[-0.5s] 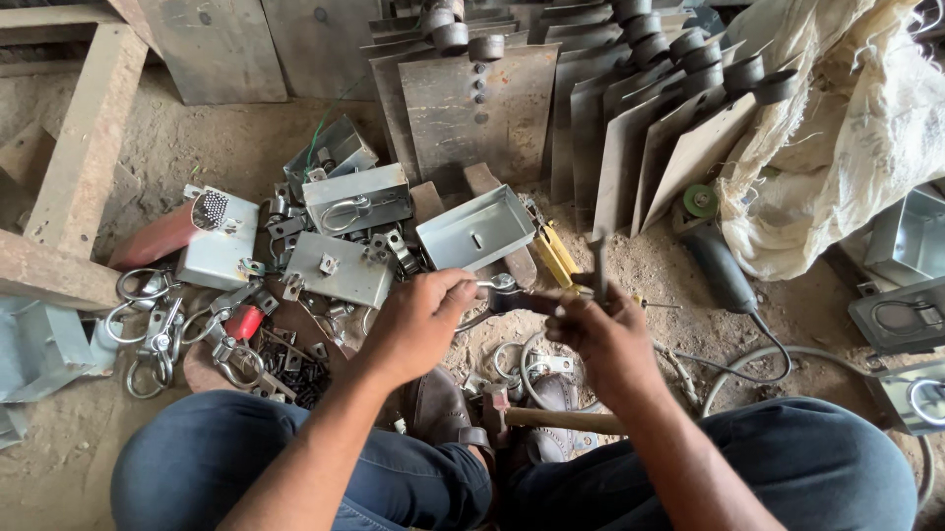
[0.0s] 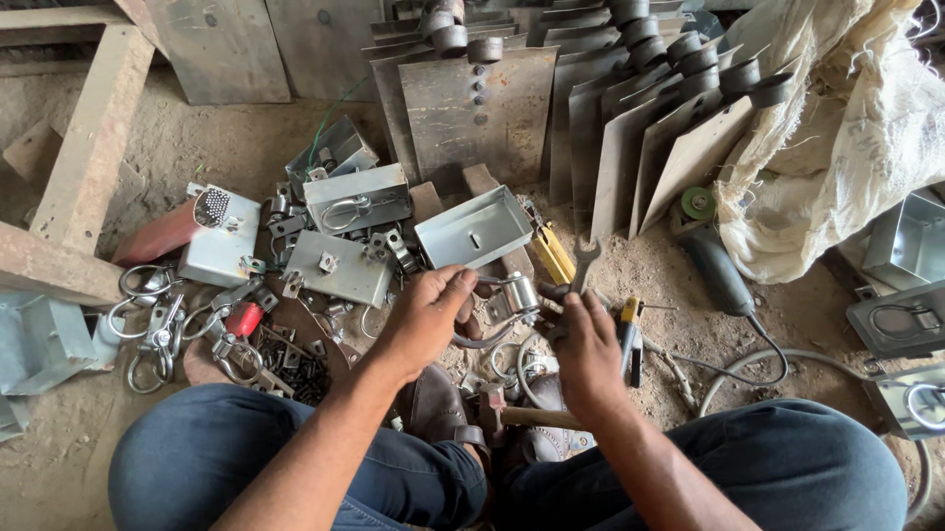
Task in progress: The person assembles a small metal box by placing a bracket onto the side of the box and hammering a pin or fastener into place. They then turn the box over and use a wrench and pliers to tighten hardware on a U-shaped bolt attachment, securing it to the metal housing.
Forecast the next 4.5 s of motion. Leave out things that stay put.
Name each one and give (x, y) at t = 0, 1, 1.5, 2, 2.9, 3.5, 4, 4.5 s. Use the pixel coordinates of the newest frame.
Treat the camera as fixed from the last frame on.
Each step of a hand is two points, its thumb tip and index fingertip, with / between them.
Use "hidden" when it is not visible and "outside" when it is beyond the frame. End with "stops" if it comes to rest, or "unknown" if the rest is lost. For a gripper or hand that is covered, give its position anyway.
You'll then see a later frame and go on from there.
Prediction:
U-shaped steel ring with bracket: (496, 307) (520, 319) (446, 264) (454, 240) (469, 230) (466, 212) (456, 210) (454, 209)
dark open-ended wrench: (579, 280) (582, 292) (527, 320) hidden hidden hidden hidden hidden
left hand: (473, 275)/(483, 301) (510, 315)/(500, 308) (460, 265)/(437, 261) (459, 237)/(462, 241) (475, 192)/(465, 194) (465, 172)/(460, 191) (448, 175)/(449, 192) (444, 175)/(446, 194)
right hand: (573, 301)/(555, 298) (575, 303)/(560, 292) (527, 325)/(515, 321) (500, 345)/(498, 334) (492, 360)/(493, 356) (492, 370)/(494, 356) (486, 373)/(490, 362) (483, 372)/(488, 362)

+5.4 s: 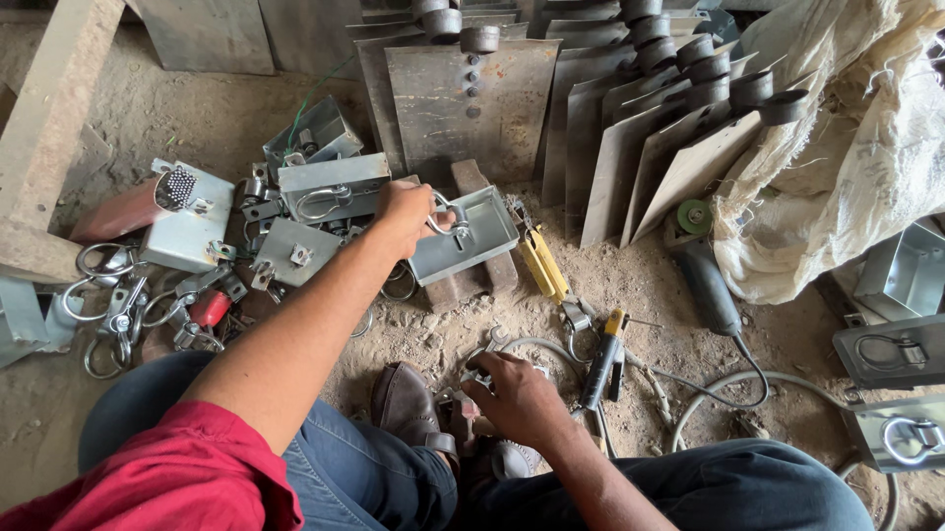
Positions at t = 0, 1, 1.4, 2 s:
U-shaped steel ring with bracket: (446, 218) (447, 222) (460, 217) (465, 222)
hammer with wooden handle: (483, 425) (501, 426) (512, 419) (531, 300)
left hand: (431, 194)/(433, 200) (425, 206)/(432, 201) (441, 207)/(444, 217) (448, 202)/(443, 227)
right hand: (464, 385)/(472, 369) (495, 420)/(517, 399) (524, 433)/(529, 428) (532, 333)/(530, 350)

